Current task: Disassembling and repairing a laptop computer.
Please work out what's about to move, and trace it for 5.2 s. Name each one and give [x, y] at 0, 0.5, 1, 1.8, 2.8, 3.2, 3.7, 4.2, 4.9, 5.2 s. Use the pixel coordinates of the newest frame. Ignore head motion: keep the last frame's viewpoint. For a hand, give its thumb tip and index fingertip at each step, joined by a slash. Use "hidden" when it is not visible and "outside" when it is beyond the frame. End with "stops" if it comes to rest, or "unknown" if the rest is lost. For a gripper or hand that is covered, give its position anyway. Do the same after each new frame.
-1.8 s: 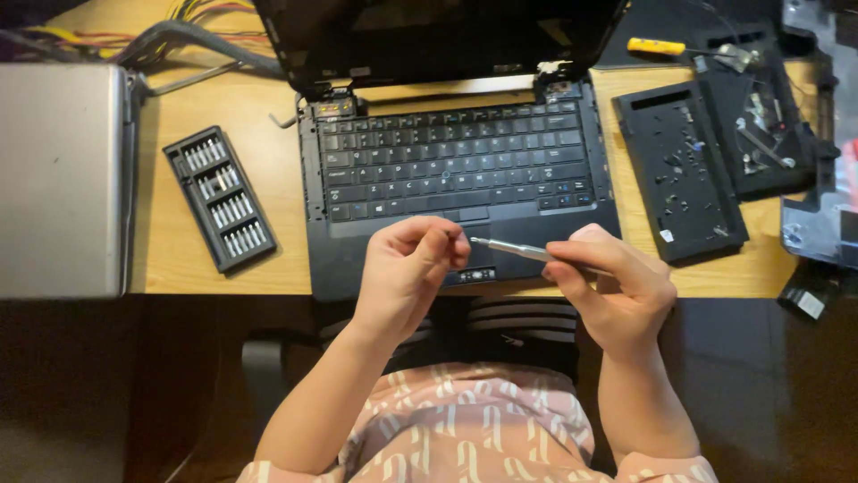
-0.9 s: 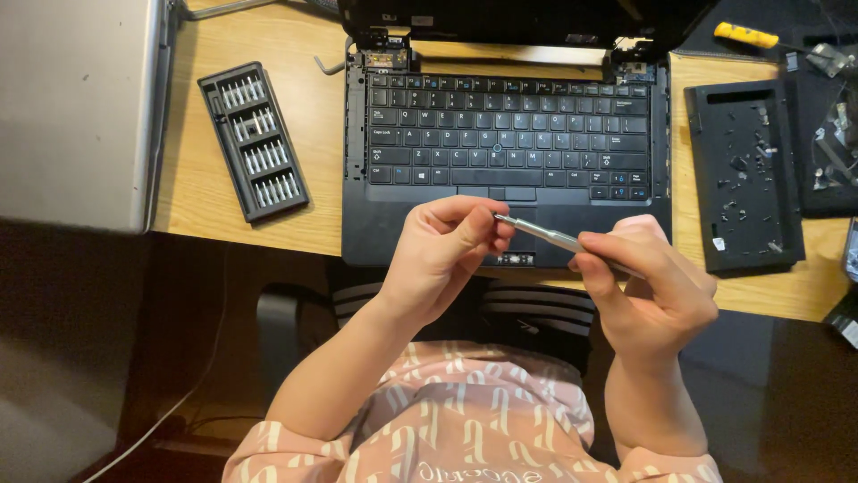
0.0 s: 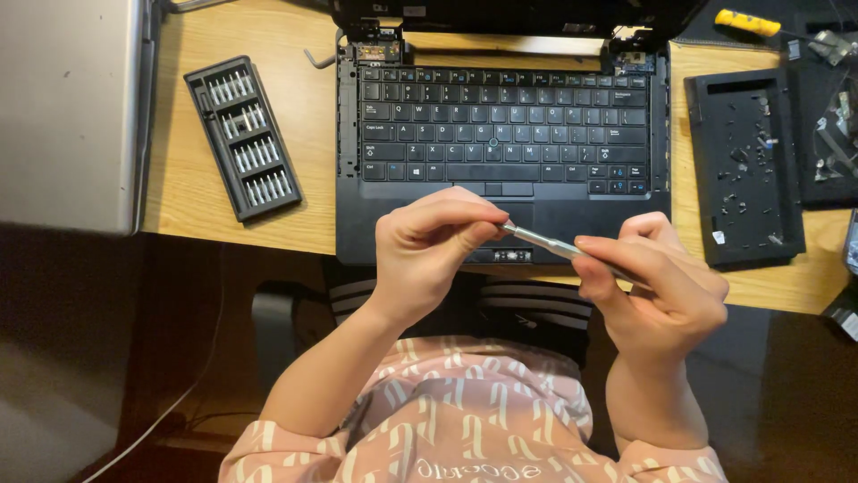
silver precision screwdriver: [560, 248] [560, 242] [572, 107] [401, 0] [383, 1] [376, 2] [370, 2] outside stops
left hand: [494, 229]/[499, 219] [491, 231]/[502, 210] [418, 135]/[409, 99] [410, 125]/[389, 71] [409, 124]/[384, 69] [412, 128]/[383, 68] [401, 129]/[384, 74] stops
right hand: [573, 252]/[595, 236] [583, 246]/[593, 233] [603, 105]/[621, 91] outside [388, 8]/outside [377, 16]/outside [377, 22]/outside [364, 17]/outside [362, 24]/outside [364, 20]/outside

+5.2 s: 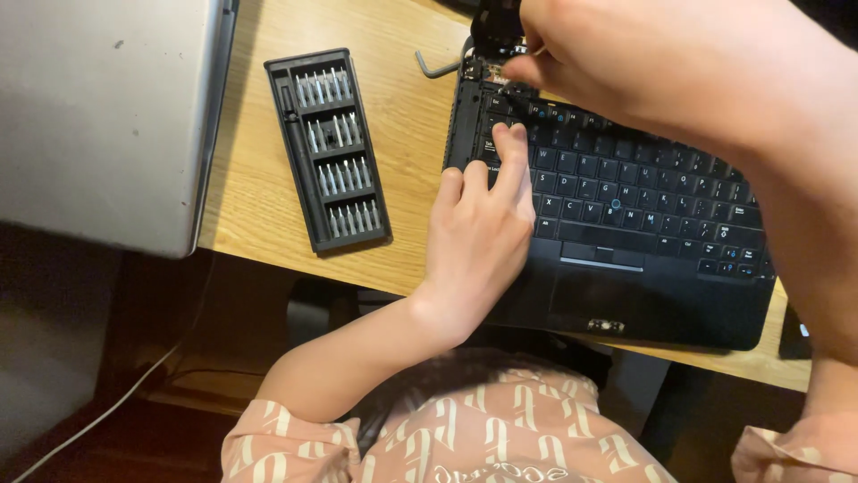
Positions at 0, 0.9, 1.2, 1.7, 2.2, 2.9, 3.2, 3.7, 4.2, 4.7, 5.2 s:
silver precision screwdriver: [531, 54] [538, 64] [540, 62] [541, 53] [543, 58] [539, 60] [543, 54] [547, 52] [547, 54] [545, 51] [550, 44]
right hand: [525, 82]/[554, 44] [534, 91]/[557, 50] [536, 87]/[553, 47] [525, 79]/[570, 59] [538, 84]/[563, 52] [533, 87]/[543, 52] [523, 85]/[575, 60] [521, 79]/[575, 44] [534, 80]/[588, 57] [531, 78]/[548, 39] [527, 79]/[549, 48]

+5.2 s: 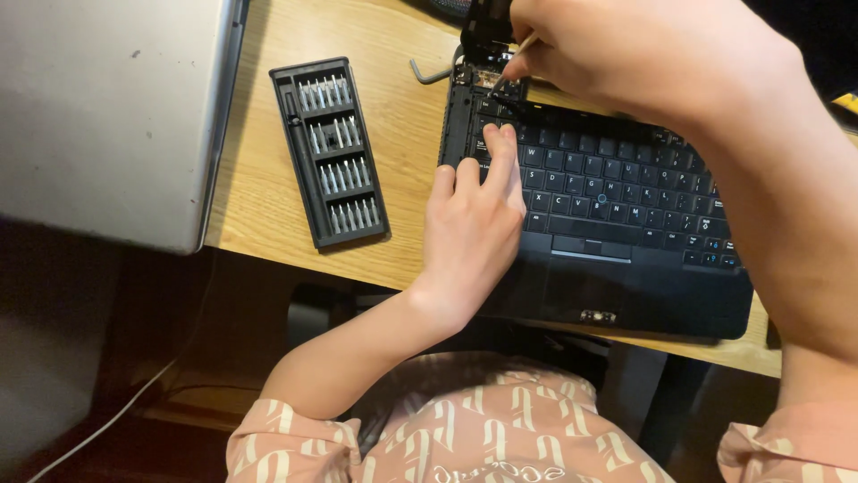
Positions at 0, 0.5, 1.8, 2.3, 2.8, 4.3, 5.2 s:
silver precision screwdriver: [524, 46] [524, 47] hidden [695, 287] [677, 422] [775, 318] [762, 324]
left hand: [490, 195]/[499, 128] [489, 195]/[496, 130] [515, 184]/[519, 125] [574, 259]/[602, 218] [525, 328]/[538, 309] [497, 321]/[520, 315] [503, 318]/[523, 300]

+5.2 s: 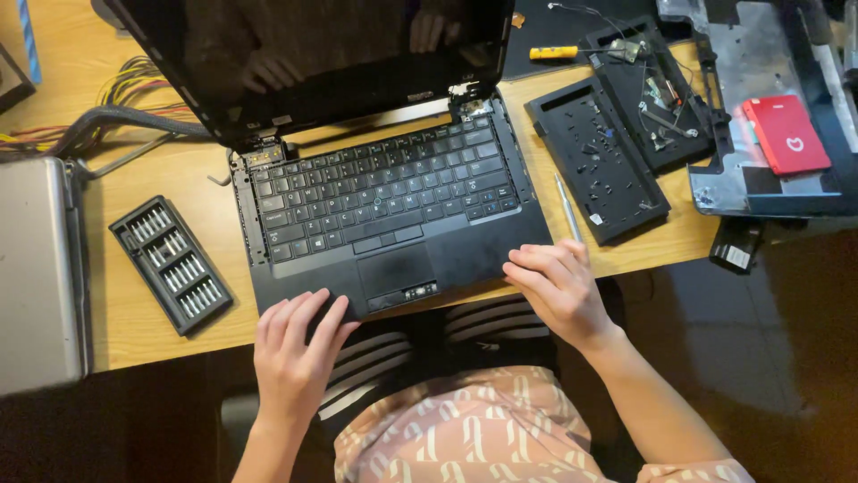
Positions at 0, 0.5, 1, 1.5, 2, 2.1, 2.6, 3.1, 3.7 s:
black U-shaped keyboard bezel: [812, 91] [812, 91] [812, 91] [812, 91] [812, 91] [812, 91] outside [722, 149] [523, 181]
left hand: [355, 319]/[342, 295] [384, 311]/[395, 287] [390, 308]/[386, 294] [386, 308]/[388, 293] [369, 288]/[374, 276] [368, 286]/[372, 274] [363, 277]/[368, 266] [375, 278]/[378, 265] [319, 257]/[328, 216]
right hand: [511, 278]/[509, 266] [427, 306]/[416, 281] [404, 287]/[403, 241] [472, 246]/[477, 206] [838, 162]/[855, 156] [857, 155]/outside [818, 134]/[848, 135] unknown

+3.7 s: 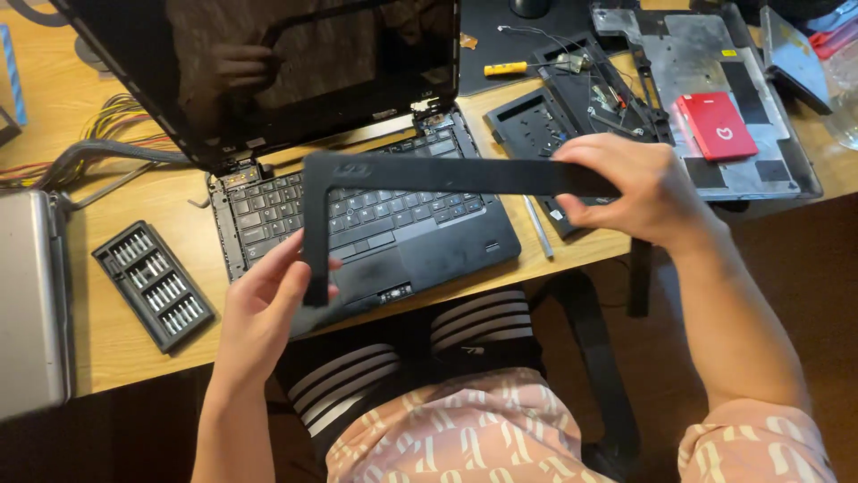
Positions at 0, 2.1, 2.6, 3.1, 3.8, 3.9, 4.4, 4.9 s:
black U-shaped keyboard bezel: [476, 176] [342, 160] [342, 160] [342, 160] [344, 172] [343, 172] [341, 169] [335, 162]
left hand: [300, 265]/[309, 229] [63, 375]/[46, 348] unknown
right hand: [561, 197]/[566, 155] [643, 225]/[646, 209] unknown

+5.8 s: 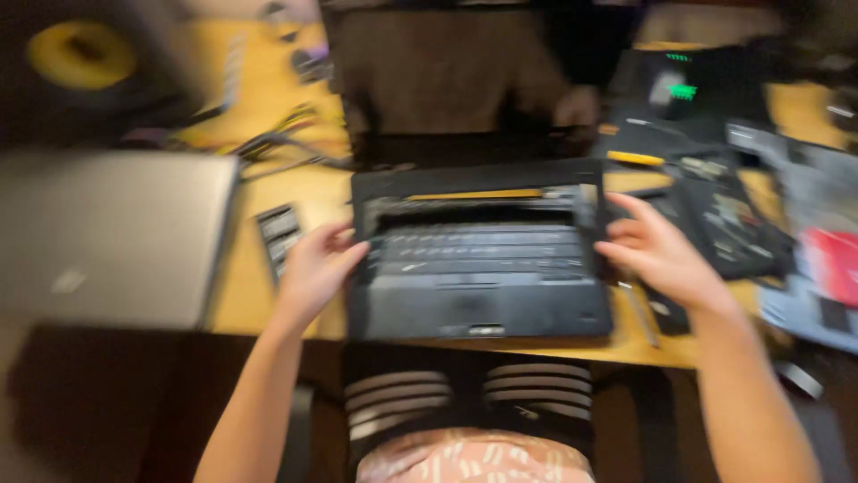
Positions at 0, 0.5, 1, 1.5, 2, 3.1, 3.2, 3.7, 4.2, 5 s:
black U-shaped keyboard bezel: [479, 177] [485, 161] [485, 166] [479, 170] [476, 181] [474, 189] [473, 191] [470, 190] [481, 192] [474, 189]
left hand: [361, 248]/[349, 225] [360, 236]/[349, 211] [361, 241]/[349, 214] [367, 242]/[356, 215] [368, 248]/[358, 220] [368, 248]/[355, 209] [368, 248]/[360, 213] [365, 249]/[364, 210] [401, 232]/[414, 199] [393, 251]/[385, 217]
right hand: [604, 248]/[610, 198] [610, 228]/[618, 183] [607, 231]/[612, 185] [602, 235]/[610, 184] [601, 247]/[604, 202] [599, 260]/[590, 220] [599, 256]/[588, 223] [579, 219]/[582, 214] [548, 216]/[522, 187] [575, 221]/[574, 200]

